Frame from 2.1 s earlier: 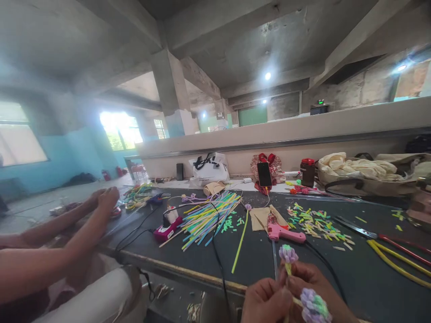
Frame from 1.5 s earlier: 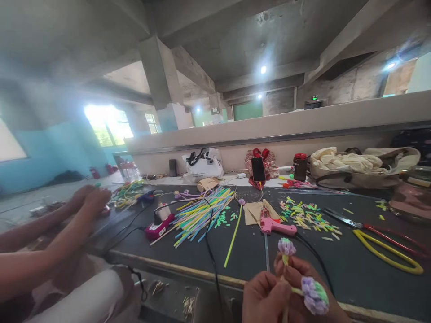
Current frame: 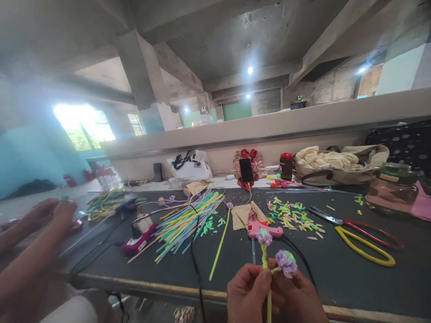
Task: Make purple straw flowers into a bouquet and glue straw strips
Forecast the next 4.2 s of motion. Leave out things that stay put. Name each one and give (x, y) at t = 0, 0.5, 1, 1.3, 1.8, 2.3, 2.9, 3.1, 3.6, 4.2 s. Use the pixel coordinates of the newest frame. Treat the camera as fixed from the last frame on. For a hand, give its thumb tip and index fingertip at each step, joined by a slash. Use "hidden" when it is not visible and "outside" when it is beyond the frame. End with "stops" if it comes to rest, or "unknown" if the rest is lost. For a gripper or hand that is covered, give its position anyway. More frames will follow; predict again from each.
sprig of two purple straw flowers: (271, 269) (269, 268) (268, 271) (270, 270) (269, 272) (246, 263) (246, 274) (246, 276) (250, 281) (254, 284)
left hand: (268, 268)/(268, 280) (269, 274)/(271, 284) (268, 279)/(265, 282) (267, 277)/(267, 283) (268, 281)/(268, 289) (248, 269)/(247, 268) (254, 283)/(256, 278) (256, 282)/(258, 280) (252, 281)/(255, 285) (261, 286)/(260, 287)
right hand: (273, 271)/(269, 271) (272, 275)/(268, 273) (268, 277)/(264, 269) (265, 275)/(258, 264) (266, 271)/(259, 266) (256, 287)/(254, 271) (263, 288)/(262, 300) (262, 290)/(262, 302) (261, 282)/(257, 295) (267, 291)/(271, 307)

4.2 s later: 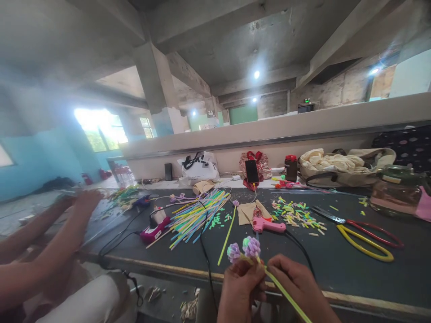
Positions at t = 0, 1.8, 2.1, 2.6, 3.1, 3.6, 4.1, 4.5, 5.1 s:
sprig of two purple straw flowers: (257, 264) (217, 212) (212, 209) (219, 200) (232, 188) (236, 194) (237, 193) (235, 193) (235, 191)
single purple straw flower with green stem: (229, 231) (229, 231) (238, 223) (243, 198) (243, 191) (239, 202) (241, 203) (237, 204) (238, 203)
left hand: (263, 264)/(262, 267) (217, 206)/(219, 214) (215, 204)/(218, 213) (221, 197)/(222, 202) (234, 187)/(237, 193) (237, 194)/(239, 196) (238, 193)/(239, 194) (237, 194)/(236, 199) (236, 191)/(235, 194)
right hand: (268, 270)/(271, 284) (240, 212)/(240, 217) (234, 209)/(236, 213) (235, 189)/(238, 196) (238, 181)/(239, 188) (240, 191)/(239, 194) (240, 190)/(239, 193) (237, 196)/(236, 200) (238, 197)/(237, 201)

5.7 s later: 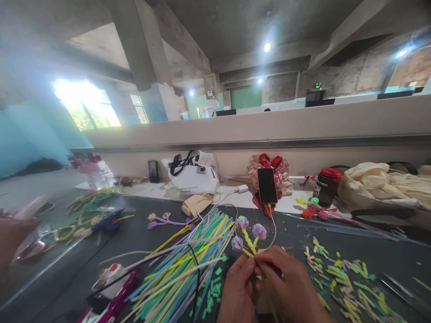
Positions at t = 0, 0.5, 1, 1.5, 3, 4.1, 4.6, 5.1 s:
sprig of two purple straw flowers: (254, 250) (249, 251) (251, 252) (249, 251) (248, 251) (253, 257) (249, 254) (245, 253)
single purple straw flower with green stem: (253, 257) (250, 257) (250, 258) (247, 263) (246, 269) outside stops
left hand: (258, 261)/(257, 255) (254, 259)/(254, 254) (255, 259)/(253, 257) (252, 256)/(249, 263) (252, 259)/(252, 258) (257, 264)/(255, 262) (253, 251)/(251, 257) (251, 252)/(248, 262)
right hand: (261, 266)/(255, 269) (260, 267)/(259, 274) (259, 268)/(261, 273) (258, 271)/(257, 269) (257, 270)/(256, 281) (271, 268)/(271, 279) (270, 280)/(256, 264) (266, 271)/(254, 262)

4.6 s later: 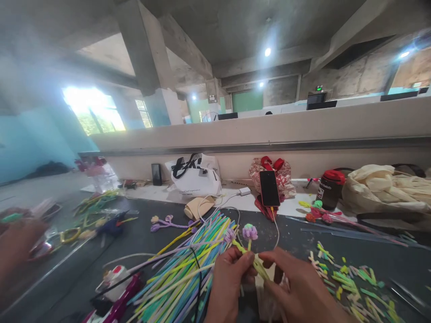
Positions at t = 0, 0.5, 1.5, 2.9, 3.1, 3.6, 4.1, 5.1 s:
sprig of two purple straw flowers: (252, 258) (247, 257) (254, 263) (250, 259) (249, 259) (247, 261) (253, 267) (239, 260)
left hand: (255, 255)/(253, 261) (254, 256)/(251, 266) (260, 262)/(260, 271) (251, 256)/(251, 259) (252, 255)/(248, 260) (255, 259)/(253, 261) (257, 264)/(252, 265) (240, 255)/(236, 250)
right hand: (273, 285)/(259, 268) (269, 276)/(257, 267) (269, 273)/(269, 285) (260, 269)/(262, 287) (259, 268)/(259, 287) (265, 287)/(252, 269) (270, 274)/(277, 296) outside

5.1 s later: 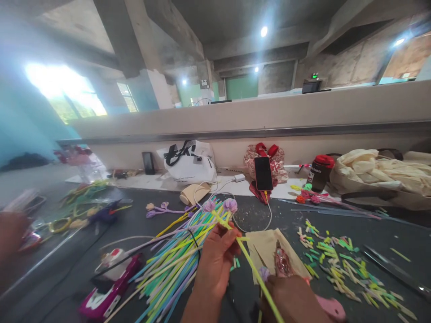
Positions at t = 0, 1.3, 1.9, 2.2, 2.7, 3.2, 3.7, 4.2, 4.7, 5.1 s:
sprig of two purple straw flowers: (236, 235) (243, 237) (256, 237) (251, 233) (252, 232) (246, 230) (235, 230) (235, 227) (240, 230) (243, 230)
single purple straw flower with green stem: (262, 294) (286, 257) (267, 260) (257, 242) (253, 239) (251, 237) (244, 236) (245, 239) (249, 240) (250, 241)
left hand: (236, 231)/(232, 227) (244, 237)/(244, 230) (260, 246)/(257, 244) (253, 237)/(251, 238) (255, 240)/(257, 238) (247, 234)/(247, 228) (238, 230)/(237, 225) (240, 231)/(238, 227) (246, 235)/(243, 231) (248, 237)/(245, 234)
right hand: (263, 291)/(268, 299) (280, 249)/(276, 232) (261, 245)/(256, 249) (255, 235)/(250, 238) (253, 237)/(247, 236) (252, 237)/(252, 235) (255, 244)/(257, 254) (258, 248)/(256, 252) (255, 243)/(254, 249) (254, 245)/(255, 249)

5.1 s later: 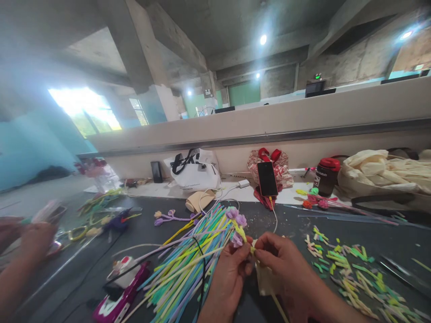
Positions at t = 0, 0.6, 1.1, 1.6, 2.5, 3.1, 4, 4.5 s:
sprig of two purple straw flowers: (245, 238) (248, 242) (247, 241) (244, 249) (244, 249) (246, 250) (243, 252) (244, 246)
left hand: (250, 245)/(247, 241) (251, 248)/(251, 241) (244, 245)/(237, 237) (257, 261)/(254, 257) (258, 267)/(256, 263) (263, 271)/(263, 269) (256, 267)/(255, 267) (253, 252)/(250, 251)
right hand: (257, 253)/(258, 257) (254, 254)/(256, 265) (263, 252)/(261, 258) (263, 261)/(263, 271) (266, 265)/(264, 275) (270, 271)/(268, 280) (265, 266)/(263, 273) (256, 245)/(262, 264)

